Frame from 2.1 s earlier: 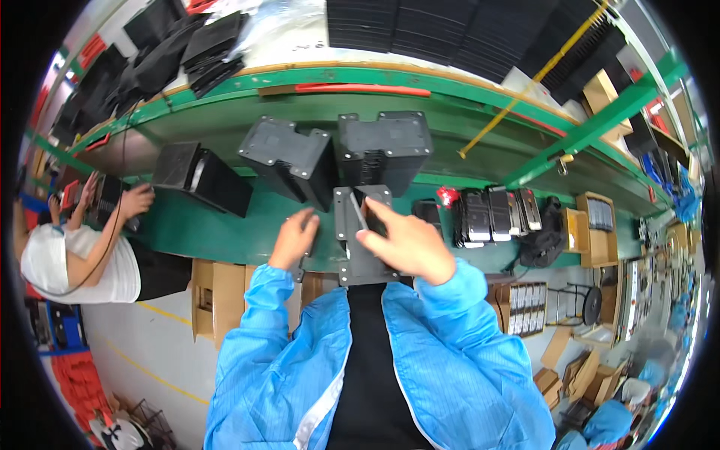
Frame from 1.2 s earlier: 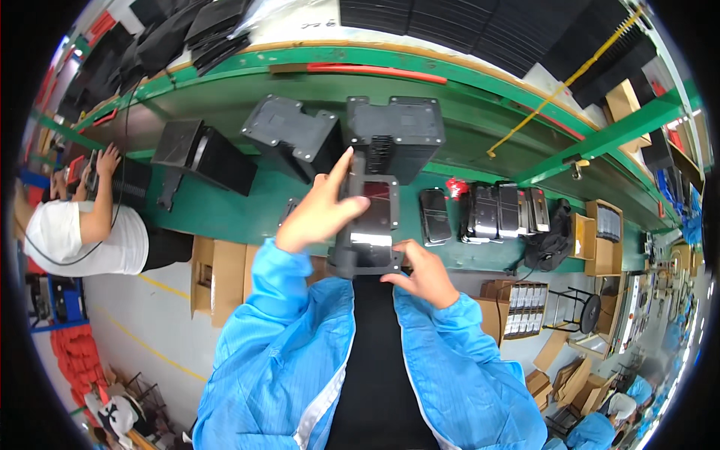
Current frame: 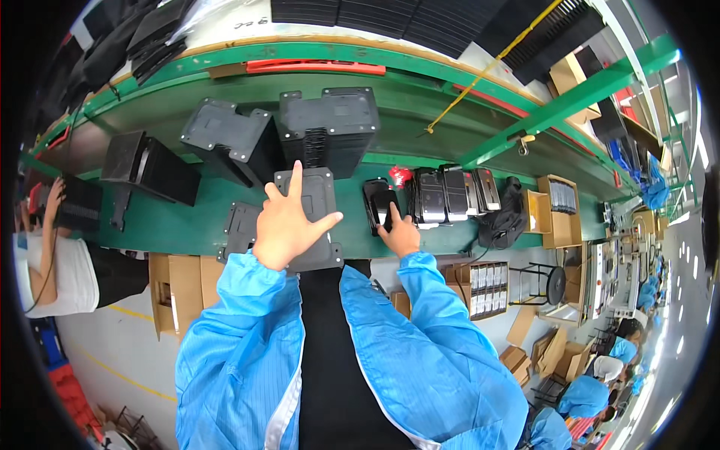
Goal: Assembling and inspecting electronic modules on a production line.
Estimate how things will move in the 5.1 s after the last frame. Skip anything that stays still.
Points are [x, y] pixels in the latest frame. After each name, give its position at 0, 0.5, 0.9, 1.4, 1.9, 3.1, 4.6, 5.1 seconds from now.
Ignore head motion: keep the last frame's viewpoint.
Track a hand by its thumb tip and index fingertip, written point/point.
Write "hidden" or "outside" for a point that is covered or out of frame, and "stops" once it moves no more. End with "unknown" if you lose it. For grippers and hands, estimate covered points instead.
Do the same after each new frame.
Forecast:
gray plastic tray: [309, 219] [317, 226] [245, 239] [247, 240] [244, 233] hidden hidden hidden
gray plastic tray: hidden hidden [306, 230] [306, 230] [314, 222] [244, 237] hidden hidden
gray plastic tray: hidden hidden hidden hidden hidden [312, 227] [243, 237] [238, 225]
glossy black glass panel: hidden hidden [310, 216] [312, 221] [377, 201] hidden hidden hidden
glossy black glass panel: hidden hidden hidden hidden hidden [393, 194] [382, 207] hidden
glossy black glass panel: hidden hidden hidden hidden hidden hidden [310, 218] [383, 201]
left hand: [334, 217]/[294, 167] [341, 218]/[298, 168] [263, 236]/[246, 197] [259, 239]/[243, 205] [340, 213]/[300, 167] [271, 224]/[260, 201] [258, 238]/[244, 198] [297, 211]/[271, 179]
right hand: [380, 226]/[396, 201] [330, 275]/[340, 247] [308, 244]/[328, 205] [304, 231]/[324, 184] [370, 214]/[392, 191] [375, 206]/[402, 179] [292, 238]/[313, 201] [376, 210]/[399, 192]

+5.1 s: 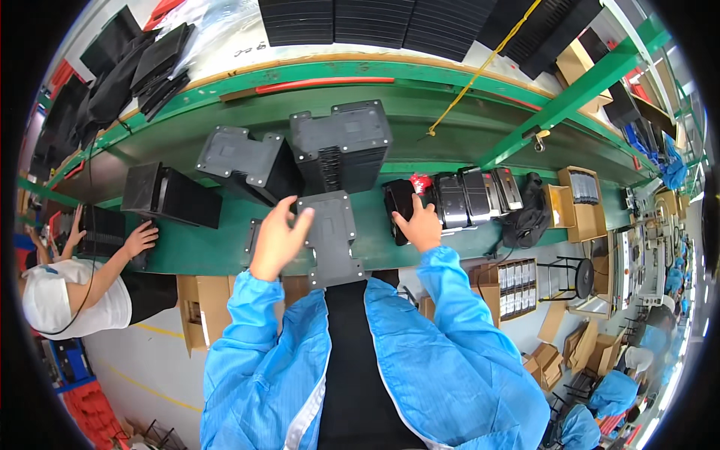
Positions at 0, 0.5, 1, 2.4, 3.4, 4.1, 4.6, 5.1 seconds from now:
gray plastic tray: [331, 238] [334, 236] [271, 251] hidden hidden hidden hidden hidden
gray plastic tray: hidden hidden [335, 239] [267, 252] [261, 251] hidden hidden hidden
gray plastic tray: hidden hidden hidden [335, 238] [332, 240] [279, 245] [264, 252] [260, 255]
glossy black glass panel: hidden hidden [335, 229] [402, 212] hidden hidden hidden hidden
glossy black glass panel: hidden hidden hidden [331, 232] [405, 207] [406, 209] [406, 209] hidden
glossy black glass panel: hidden hidden hidden hidden hidden [334, 238] [327, 231] [401, 204]
left hand: [317, 225]/[289, 195] [345, 227]/[300, 190] [283, 256]/[266, 214] [282, 256]/[267, 213] [324, 218]/[299, 192] [299, 235]/[280, 192] [278, 256]/[261, 215] [359, 228]/[315, 191]
right hand: [396, 216]/[418, 196] [356, 286]/[362, 255] [317, 250]/[338, 210] [318, 251]/[335, 209] [393, 212]/[411, 189] [345, 278]/[353, 243] [327, 238]/[341, 193] [374, 245]/[387, 216]

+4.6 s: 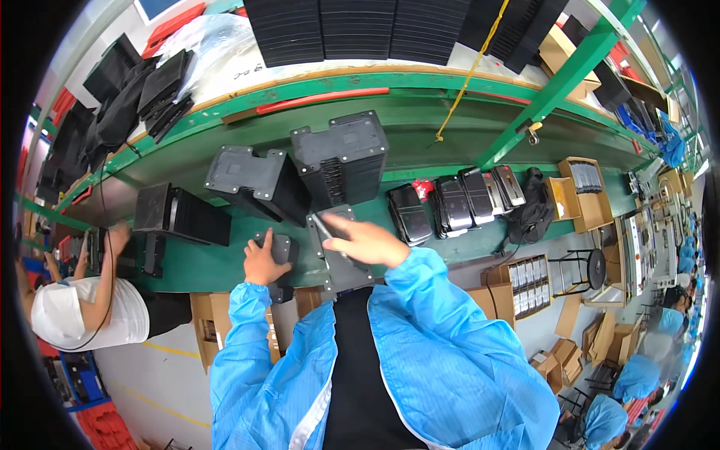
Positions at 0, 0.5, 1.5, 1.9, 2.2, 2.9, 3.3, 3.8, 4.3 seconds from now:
gray plastic tray: [341, 251] [340, 249] [268, 265] [268, 263] [268, 263] hidden hidden hidden hidden
gray plastic tray: hidden hidden [331, 247] [339, 248] [340, 245] [267, 266] [267, 266] hidden hidden
gray plastic tray: hidden hidden hidden hidden hidden [339, 251] [342, 248] [282, 260] [272, 262]
glossy black glass panel: [334, 240] [405, 210] [405, 210] hidden hidden hidden hidden hidden hidden
glossy black glass panel: hidden hidden [335, 225] [407, 212] [407, 212] [407, 212] hidden hidden hidden
glossy black glass panel: hidden hidden hidden hidden hidden [350, 232] [409, 211] stops
left hand: [288, 268]/[269, 229] [365, 235]/[321, 202] [284, 266]/[263, 230] [359, 238]/[319, 206] [356, 241]/[315, 205] [285, 269]/[268, 229] [363, 239]/[321, 207] [307, 253]/[283, 216] [287, 267]/[269, 227]
right hand: [334, 246]/[345, 202] [381, 251]/[391, 222] [344, 243]/[349, 208] [390, 245]/[402, 216] [367, 286]/[372, 261] [350, 244]/[361, 206] [384, 252]/[392, 221] [349, 280]/[356, 248] [334, 252]/[346, 210]

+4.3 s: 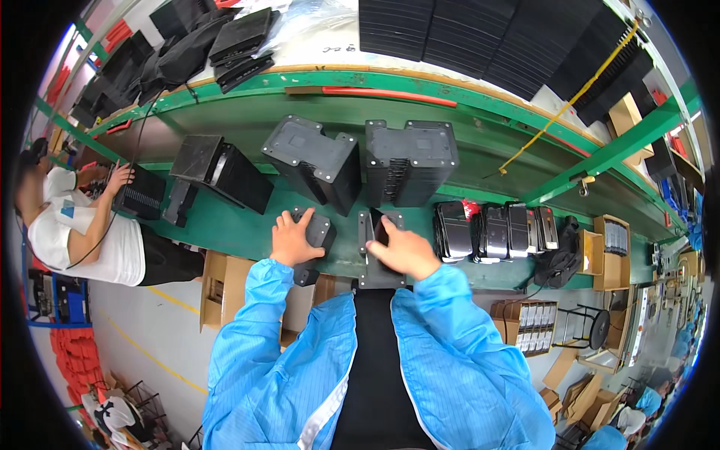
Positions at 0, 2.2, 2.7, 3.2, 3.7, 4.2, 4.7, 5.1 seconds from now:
gray plastic tray: hidden [382, 249] [300, 245] [296, 246] [295, 241] [295, 241] hidden hidden
gray plastic tray: hidden hidden [377, 251] [377, 251] [377, 251] [362, 248] [297, 245] [296, 242]
glossy black glass panel: hidden hidden [379, 244] [424, 222] [458, 225] stops
glossy black glass panel: hidden hidden hidden hidden hidden [382, 250] [378, 242] [415, 238]
left hand: [318, 252]/[309, 208] [397, 251]/[366, 209] [311, 254]/[305, 204] [309, 255]/[303, 205] [341, 244]/[328, 203] [376, 244]/[347, 205] [313, 255]/[307, 205] [393, 245]/[367, 207]
right hand: [371, 249]/[392, 211] [386, 293]/[397, 269] [361, 265]/[380, 231] [414, 240]/[426, 210] [430, 257]/[442, 232] [387, 291]/[397, 266] [362, 255]/[384, 221] [409, 244]/[430, 230]

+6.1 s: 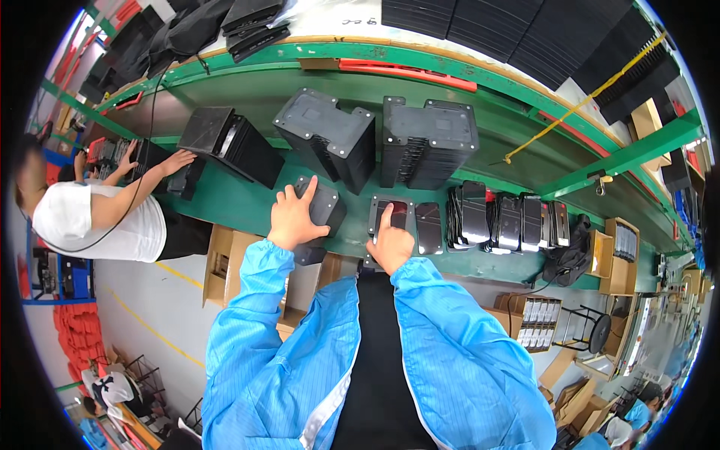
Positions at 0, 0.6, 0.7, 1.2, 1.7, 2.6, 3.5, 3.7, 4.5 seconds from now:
gray plastic tray: [390, 233] [390, 233] [390, 233] [390, 233] [391, 233] [303, 217] [299, 211] hidden hidden
gray plastic tray: hidden hidden hidden hidden hidden [387, 232] [340, 246] [303, 217] [299, 215]
glossy black glass panel: [391, 226] [389, 226] [389, 226] [433, 218] [427, 224] hidden hidden hidden hidden
glossy black glass panel: hidden hidden hidden hidden hidden hidden [389, 230] [391, 225] [425, 222]
left hand: [320, 230]/[313, 176] [372, 228]/[372, 201] [370, 223]/[363, 206] [379, 219]/[359, 198] [411, 234]/[381, 189] [328, 214]/[323, 171] [365, 252]/[352, 195] [323, 230]/[314, 176] [402, 233]/[377, 194]
right hand: [370, 240]/[395, 204] [371, 243]/[392, 204] [369, 242]/[392, 203] [414, 229]/[439, 206] [397, 272]/[407, 251] [409, 224]/[433, 204] [384, 256]/[401, 227] [371, 245]/[394, 208] [394, 257]/[407, 232]

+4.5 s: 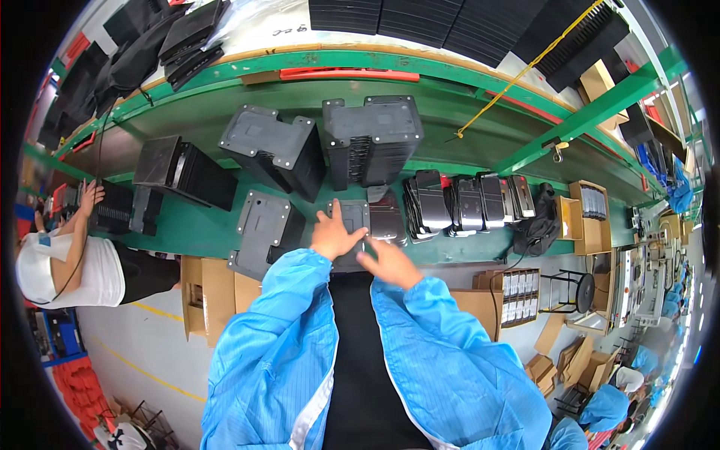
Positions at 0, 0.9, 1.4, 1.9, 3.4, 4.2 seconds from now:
gray plastic tray: [350, 234] [261, 235] [260, 233] [260, 233] hidden hidden
gray plastic tray: hidden [348, 237] [348, 237] [354, 234] [242, 233] [242, 233]
gray plastic tray: hidden hidden hidden hidden [348, 238] [300, 253]
glossy black glass panel: hidden [350, 229] [391, 210] [388, 218] hidden hidden
left hand: [364, 234]/[334, 199] [278, 248]/[264, 195] [339, 250]/[330, 215] [380, 234]/[338, 202] [353, 257]/[341, 221] [320, 263]/[298, 208]
right hand: [361, 259]/[369, 232] [332, 247]/[350, 210] [377, 222]/[399, 198] [365, 272]/[372, 251] [387, 232]/[403, 209] [346, 258]/[358, 227]

